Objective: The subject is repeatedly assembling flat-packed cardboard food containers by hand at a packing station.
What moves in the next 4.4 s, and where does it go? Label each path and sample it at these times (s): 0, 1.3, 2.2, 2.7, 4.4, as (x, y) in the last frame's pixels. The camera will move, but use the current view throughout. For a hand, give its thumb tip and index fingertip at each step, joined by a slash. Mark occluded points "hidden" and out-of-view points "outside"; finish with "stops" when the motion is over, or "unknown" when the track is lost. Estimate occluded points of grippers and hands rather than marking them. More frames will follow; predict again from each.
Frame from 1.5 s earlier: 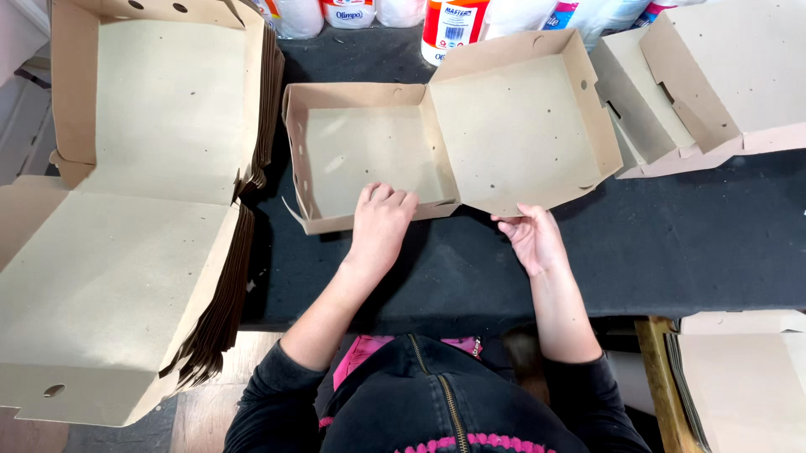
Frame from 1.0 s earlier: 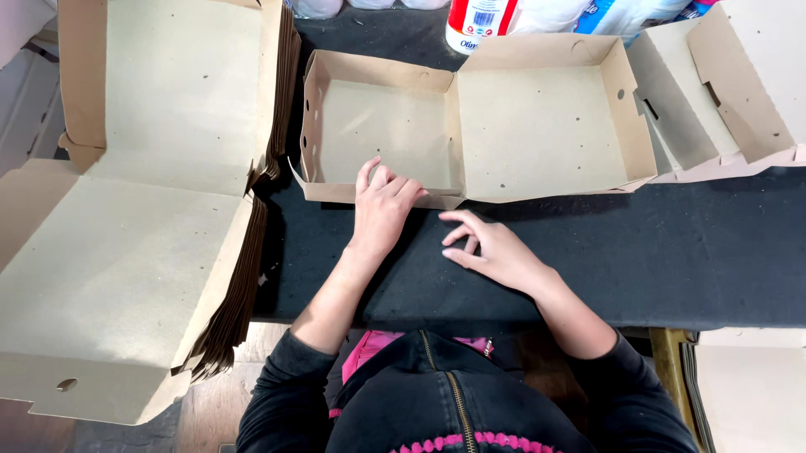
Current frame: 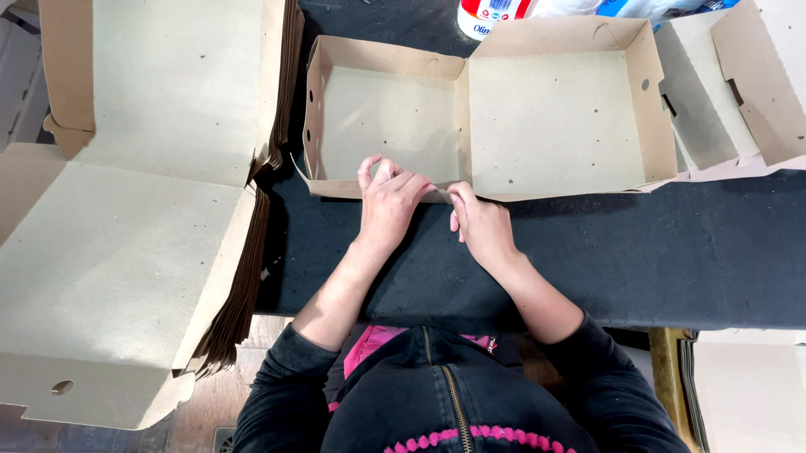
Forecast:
brown cardboard clamshell box: (471, 126) (432, 139) (430, 137) (433, 136) hidden
left hand: (432, 183)/(424, 188) (476, 227)/(483, 177) (497, 205)/(496, 197) (498, 214)/(500, 205) unknown
right hand: (452, 199)/(446, 198) (517, 212)/(511, 210) (581, 210)/(577, 209) (631, 204)/(606, 211) (530, 227)/(525, 206)

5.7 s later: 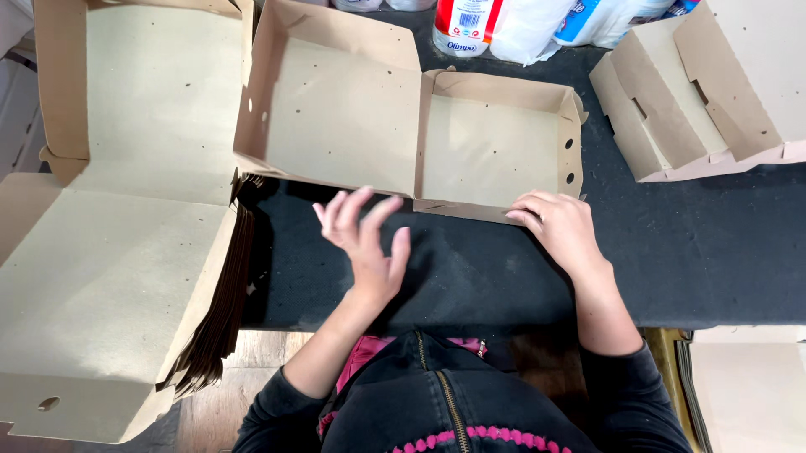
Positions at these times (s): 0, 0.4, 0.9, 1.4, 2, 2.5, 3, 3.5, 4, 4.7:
brown cardboard clamshell box: (418, 136) (417, 134) (419, 133) (435, 153) (437, 164) (433, 162) (436, 162) (449, 181) (461, 193) (333, 189)
left hand: (403, 225)/(388, 198) (427, 194)/(430, 197) (431, 207)/(437, 196) (451, 225)/(452, 220) (302, 222)/(298, 221) (301, 215)/(303, 214) (292, 219)/(296, 222) (271, 216)/(282, 205) (283, 237)/(281, 187) (71, 397)/outside
right hand: (510, 212)/(513, 213) (509, 210)/(513, 211) (507, 208)/(508, 208) (557, 220)/(561, 219) (459, 227)/(454, 210) (384, 224)/(363, 208) (386, 222)/(376, 216) (433, 262)/(418, 259) (585, 224)/(577, 230) (536, 157)/(530, 151)

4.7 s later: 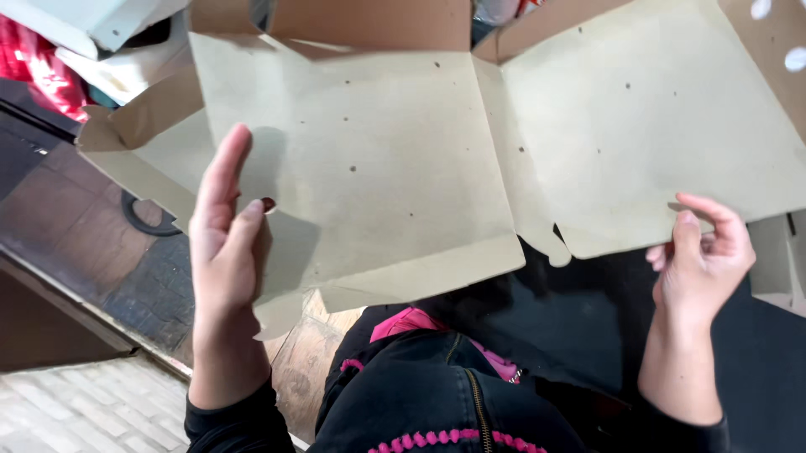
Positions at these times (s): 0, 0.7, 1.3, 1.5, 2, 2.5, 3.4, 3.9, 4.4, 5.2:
brown cardboard clamshell box: (504, 151) (301, 91) (305, 110) (305, 111) (306, 116) (325, 107) stops
brown cardboard clamshell box: outside outside outside outside outside outside outside outside outside (640, 147)
left hand: (259, 209)/(238, 137) (151, 257)/(106, 224) (174, 238)/(171, 215) (178, 232)/(172, 212) (174, 236)/(170, 217) (375, 295)/(394, 271) (670, 341)/(684, 344) (655, 313)/(668, 315) (639, 282)/(678, 269) (592, 198)/(628, 164)
right hand: (685, 208)/(682, 199) (435, 28)/(422, 25) (293, 134)/(296, 108) (284, 166)/(295, 127) (303, 184)/(302, 135) (467, 220)/(456, 196) outside outside outside (672, 213)/(723, 163)

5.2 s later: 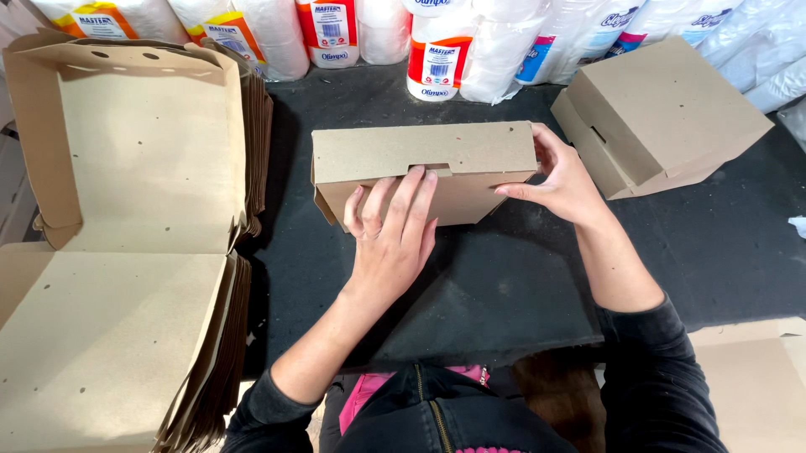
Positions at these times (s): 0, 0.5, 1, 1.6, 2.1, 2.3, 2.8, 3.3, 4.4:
brown cardboard clamshell box: (423, 170) (425, 164) (423, 150) (424, 169) (423, 171) (424, 171) (420, 170) (419, 174) (410, 213)
left hand: (427, 214)/(432, 178) (424, 207)/(431, 169) (401, 207)/(408, 171) (363, 226)/(340, 165) (365, 225)/(340, 166) (364, 227)/(339, 169) (359, 223)/(335, 173) (351, 179)/(346, 205) (345, 362)/(337, 372)
right hand: (496, 190)/(509, 130) (529, 207)/(520, 151) (523, 204)/(491, 162) (521, 184)/(530, 172) (504, 185)/(510, 199) (521, 170)/(522, 191) (512, 214)/(544, 178) (512, 204)/(538, 182) (497, 125)/(477, 134)

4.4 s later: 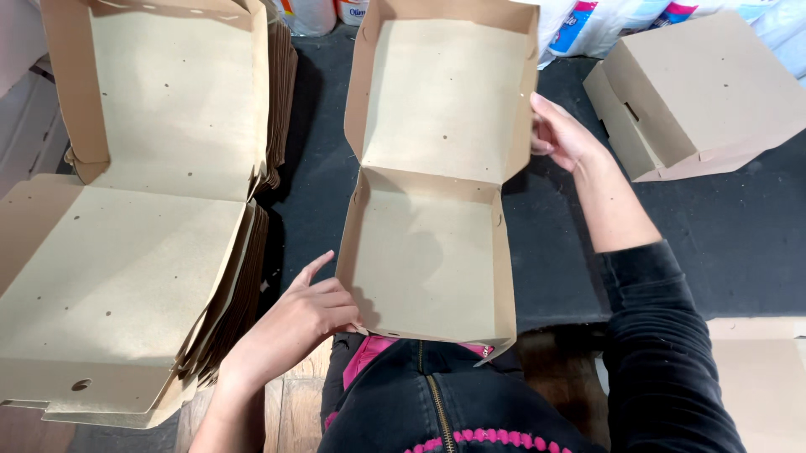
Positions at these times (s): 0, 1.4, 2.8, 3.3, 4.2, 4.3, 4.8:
brown cardboard clamshell box: (432, 179) (483, 156) (431, 168) (412, 172) (434, 168) (430, 168) (423, 165)
left hand: (357, 319)/(349, 327) (429, 200)/(419, 199) (384, 205)/(370, 208) (470, 262)/(474, 246) (473, 249)/(483, 230) (473, 252)/(481, 235) (471, 200)/(463, 178)
right hand: (529, 95)/(506, 105) (491, 250)/(478, 235) (529, 241)/(525, 236) (531, 239)/(518, 231) (578, 236)/(569, 241) (591, 234)/(580, 247) (590, 215)/(590, 208)

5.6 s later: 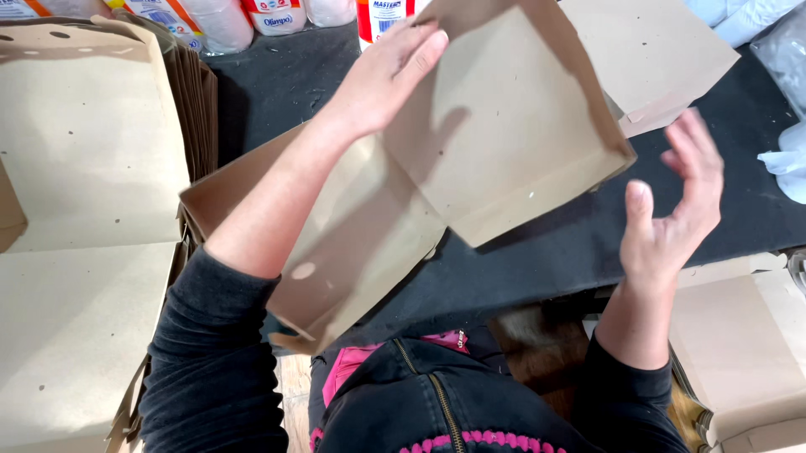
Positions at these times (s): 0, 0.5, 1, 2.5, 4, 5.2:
brown cardboard clamshell box: (409, 182) (367, 124) (338, 160) (392, 182) (408, 200) (89, 237)
left hand: (438, 40)/(427, 37) (156, 96)/(216, 47) (356, 217)/(344, 205) (285, 268)/(280, 269) (238, 284)/(230, 239) outside
right hand: (634, 178)/(654, 140) (401, 308)/(395, 236) (430, 226)/(430, 220) (489, 228)/(486, 224) (521, 224)/(520, 223) (179, 162)/(154, 142)

